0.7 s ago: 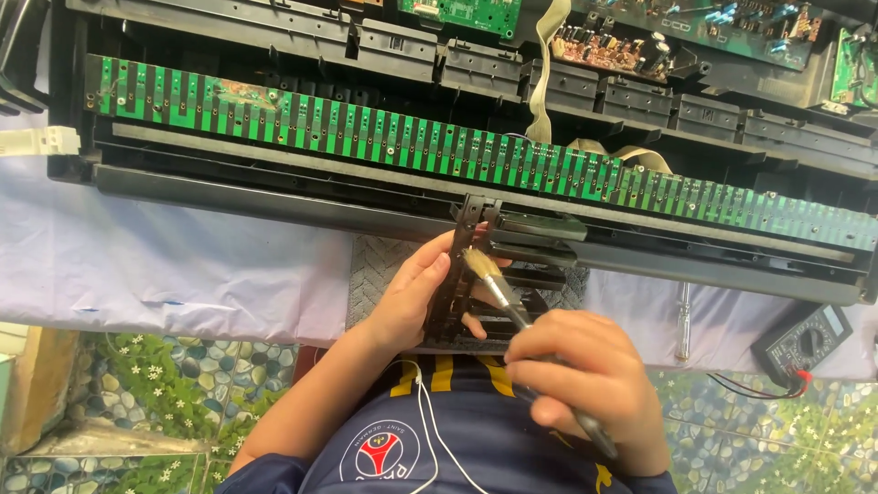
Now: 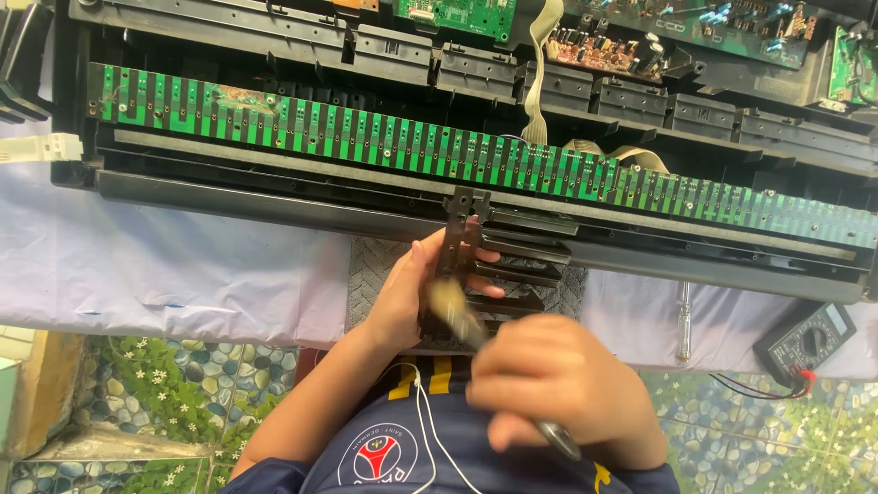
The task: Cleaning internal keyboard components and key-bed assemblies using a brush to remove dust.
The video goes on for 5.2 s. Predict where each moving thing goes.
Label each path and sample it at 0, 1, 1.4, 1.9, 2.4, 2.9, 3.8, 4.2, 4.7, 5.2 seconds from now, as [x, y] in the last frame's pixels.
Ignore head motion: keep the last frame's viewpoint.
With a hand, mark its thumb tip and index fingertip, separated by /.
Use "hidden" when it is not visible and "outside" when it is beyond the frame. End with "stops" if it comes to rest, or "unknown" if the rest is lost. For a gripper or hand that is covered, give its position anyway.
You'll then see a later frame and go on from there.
black plastic key assembly: [491, 266] [495, 283] [504, 270] [504, 328] [528, 378] [488, 275] [472, 247] [460, 241] [453, 248] [456, 241]
paintbrush with dark handle: [499, 365] [532, 308] [528, 383] [630, 367] [697, 402] [600, 341] [557, 357] [495, 373] [454, 344] [574, 364]
left hand: [422, 245]/[484, 230] [423, 252]/[490, 247] [451, 266]/[483, 233] [457, 358]/[472, 319] [425, 397]/[427, 334] [437, 313]/[484, 247] [407, 271]/[489, 239] [394, 262]/[449, 212] [386, 266]/[436, 223] [389, 260]/[417, 204]
right hand: [495, 427]/[474, 383] [518, 385]/[497, 342] [541, 440]/[512, 395] [584, 373]/[593, 309] [570, 403]/[612, 398] [520, 333]/[561, 361] [632, 473]/[584, 391] [556, 454]/[496, 396] [448, 431]/[435, 377] [610, 458]/[559, 418]

